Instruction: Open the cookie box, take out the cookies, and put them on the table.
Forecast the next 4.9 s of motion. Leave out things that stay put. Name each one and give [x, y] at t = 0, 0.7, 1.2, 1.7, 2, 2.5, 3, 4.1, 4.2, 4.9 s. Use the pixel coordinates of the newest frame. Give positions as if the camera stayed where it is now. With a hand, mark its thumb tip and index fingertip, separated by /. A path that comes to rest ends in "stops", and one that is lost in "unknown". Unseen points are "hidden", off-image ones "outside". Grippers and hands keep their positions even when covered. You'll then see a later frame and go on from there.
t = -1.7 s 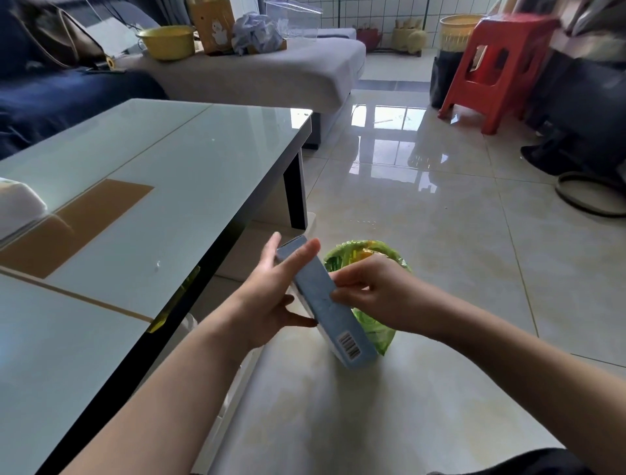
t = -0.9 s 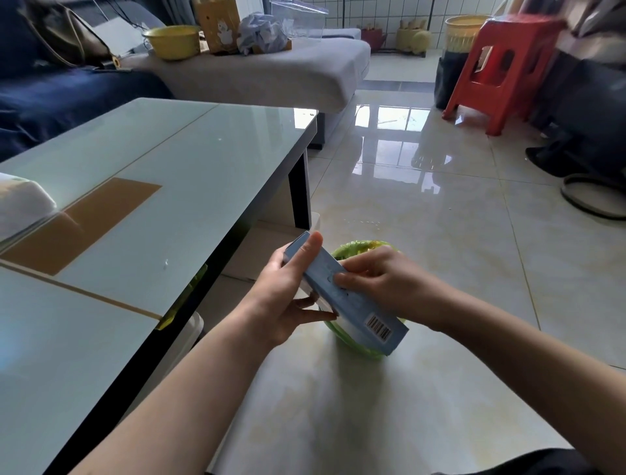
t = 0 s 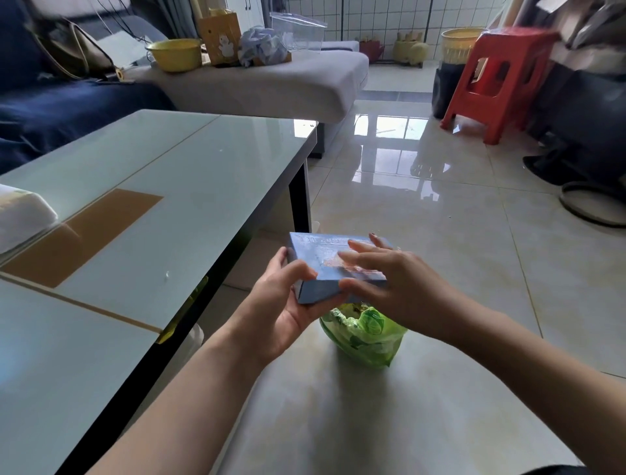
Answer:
light blue cookie box: [337, 264] [350, 260] [351, 257] [347, 263] [343, 260] [344, 245] [359, 257] [356, 285] [352, 281] [337, 276]
left hand: [322, 277]/[327, 245] [325, 276]/[331, 252] [323, 273]/[330, 247] [323, 270]/[330, 258] [318, 261]/[321, 257] [316, 272]/[326, 253] [339, 285]/[333, 254] [324, 259]/[321, 249] [326, 254]/[321, 248] [302, 238]/[311, 246]
right hand: [341, 283]/[335, 251] [339, 266]/[325, 265] [338, 261]/[328, 266] [331, 269]/[331, 279] [341, 280]/[337, 283] [329, 260]/[325, 262] [333, 243]/[390, 219] [354, 243]/[355, 251] [352, 239]/[351, 247] [347, 238]/[342, 251]

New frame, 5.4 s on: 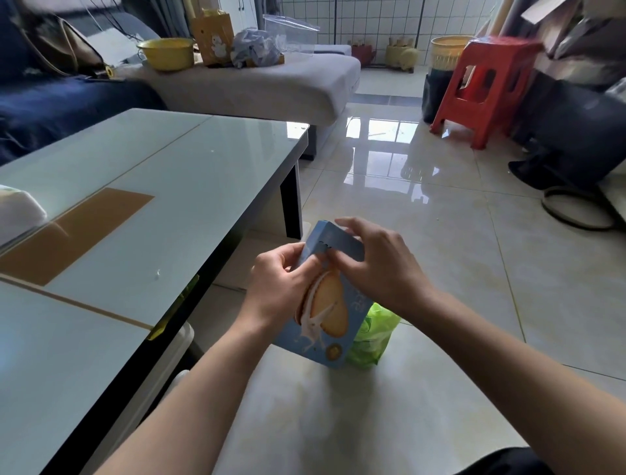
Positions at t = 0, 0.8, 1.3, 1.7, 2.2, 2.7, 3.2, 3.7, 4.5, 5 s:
light blue cookie box: [324, 297] [321, 298] [343, 302] [338, 289] [345, 291] [343, 286] [343, 288] [331, 283] [337, 271] [336, 271]
left hand: [327, 251]/[323, 250] [317, 252]/[326, 263] [342, 256]/[341, 262] [328, 244]/[322, 229] [322, 241]/[322, 225] [315, 242]/[316, 225] [297, 245]/[309, 250] [308, 246]/[296, 222] [331, 265]/[329, 231] [338, 274]/[329, 228]
right hand: [327, 245]/[333, 220] [320, 252]/[324, 226] [335, 247]/[325, 238] [335, 245]/[336, 269] [333, 253]/[312, 265] [326, 248]/[309, 253] [333, 262]/[349, 293] [335, 264]/[327, 279] [338, 279]/[327, 270] [343, 273]/[330, 268]

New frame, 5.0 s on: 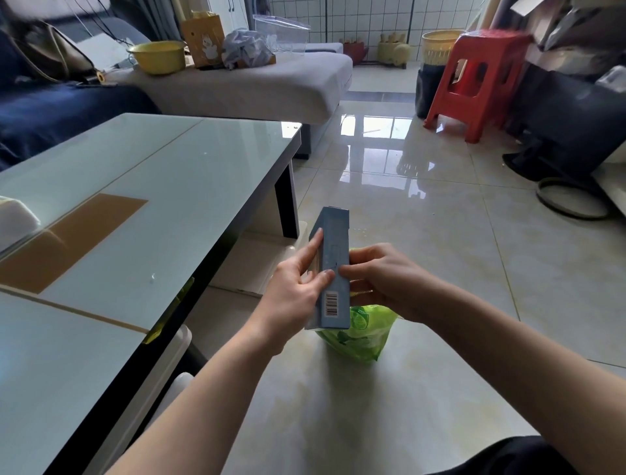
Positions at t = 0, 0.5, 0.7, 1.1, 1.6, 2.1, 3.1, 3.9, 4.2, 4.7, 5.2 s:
light blue cookie box: [331, 268] [340, 248] [329, 275] [338, 296] [336, 305] [340, 301] [334, 299] [330, 290] [329, 285] [307, 239] [307, 234]
left hand: [332, 271]/[322, 227] [359, 304]/[334, 241] [325, 266]/[308, 244] [298, 229]/[308, 258] [298, 238]/[314, 271] [330, 290]/[323, 273] [304, 261]/[303, 248] [296, 252]/[298, 250] [292, 250]/[296, 256] [285, 230]/[280, 243] [296, 250]/[283, 239]
right hand: [338, 271]/[324, 266] [351, 242]/[343, 249] [354, 238]/[360, 223] [320, 256]/[323, 248] [319, 261]/[322, 251] [334, 265]/[336, 258] [329, 268]/[346, 263] [329, 275]/[341, 255] [326, 263]/[332, 244] [325, 293]/[323, 266] [325, 225]/[317, 216]

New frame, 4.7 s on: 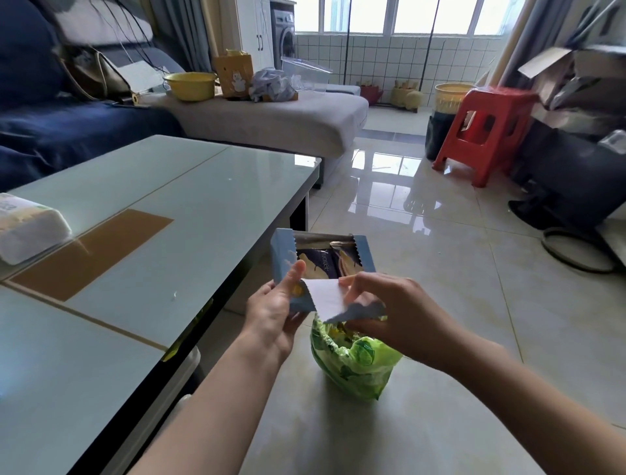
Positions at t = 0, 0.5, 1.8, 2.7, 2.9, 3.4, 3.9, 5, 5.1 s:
light blue cookie box: [326, 272] [326, 267] [230, 269] [177, 274] [173, 276] [168, 282] [113, 263] [69, 266] [77, 268]
bunch of dark cookie packets: [328, 262] [332, 267] [239, 260] [197, 267] [193, 271] [192, 270] [156, 248] hidden hidden
left hand: [306, 262]/[297, 273] [313, 281]/[302, 269] [167, 245]/[179, 272] [127, 255]/[137, 273] [124, 256]/[133, 270] [135, 252]/[142, 269] [64, 243]/[78, 257] outside/[17, 258] [10, 258]/[30, 255]
right hand: [341, 327]/[342, 300] [343, 260]/[336, 250] [276, 230]/[268, 246] [160, 295]/[184, 241] [156, 307]/[206, 279] [165, 301]/[166, 274] [137, 252]/[178, 223] [40, 284]/[74, 270] [45, 288]/[97, 275]

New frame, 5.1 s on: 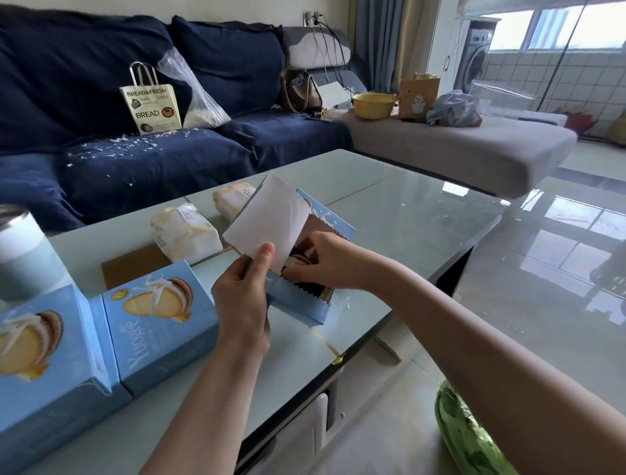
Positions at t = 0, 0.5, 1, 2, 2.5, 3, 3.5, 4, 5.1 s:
light blue cookie box: [300, 262] [306, 263] [278, 255] [344, 275] [412, 296] [500, 332] [554, 371] [532, 394] [569, 438]
light blue cookie box: [159, 321] [159, 321] [159, 321] [159, 321] [159, 321] [159, 321] [159, 321] [159, 321] [179, 310]
dark cookie packets: [301, 266] [316, 266] [347, 244] [343, 245] stops
left hand: [269, 243]/[276, 244] [271, 245]/[278, 247] [240, 242]/[249, 251] [294, 248]/[296, 266] [390, 295]/[346, 262] [458, 326]/[413, 291] [477, 355]/[469, 346] [455, 353]/[456, 348] [162, 304]/[150, 287]
right hand: [278, 271]/[306, 271] [298, 264]/[309, 266] [350, 234]/[355, 241] [378, 239]/[377, 248] [452, 259]/[438, 270] [509, 318]/[504, 322] [578, 370]/[589, 382] [548, 401]/[569, 386] [239, 329]/[253, 293]

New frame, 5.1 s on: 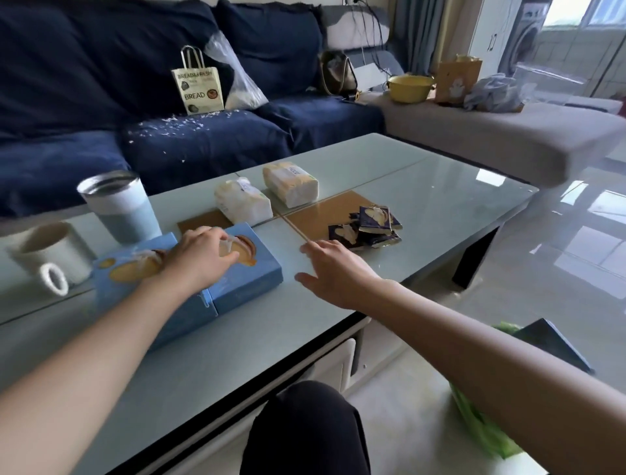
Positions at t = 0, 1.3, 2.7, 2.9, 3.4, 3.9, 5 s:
light blue cookie box: [233, 266] [350, 220] [432, 293] [427, 276] [435, 262] [434, 272] [456, 285]
left hand: [236, 251]/[225, 239] [337, 193]/[313, 197] [443, 258]/[440, 277] [456, 251]/[445, 271] [479, 286]/[460, 248] [443, 260]/[455, 254] [477, 274]/[476, 280]
right hand: [296, 272]/[305, 247] [414, 208]/[403, 208] [487, 258]/[492, 245] [481, 253]/[501, 240] [465, 258]/[469, 244] [474, 250]/[458, 249] [492, 268]/[475, 273]

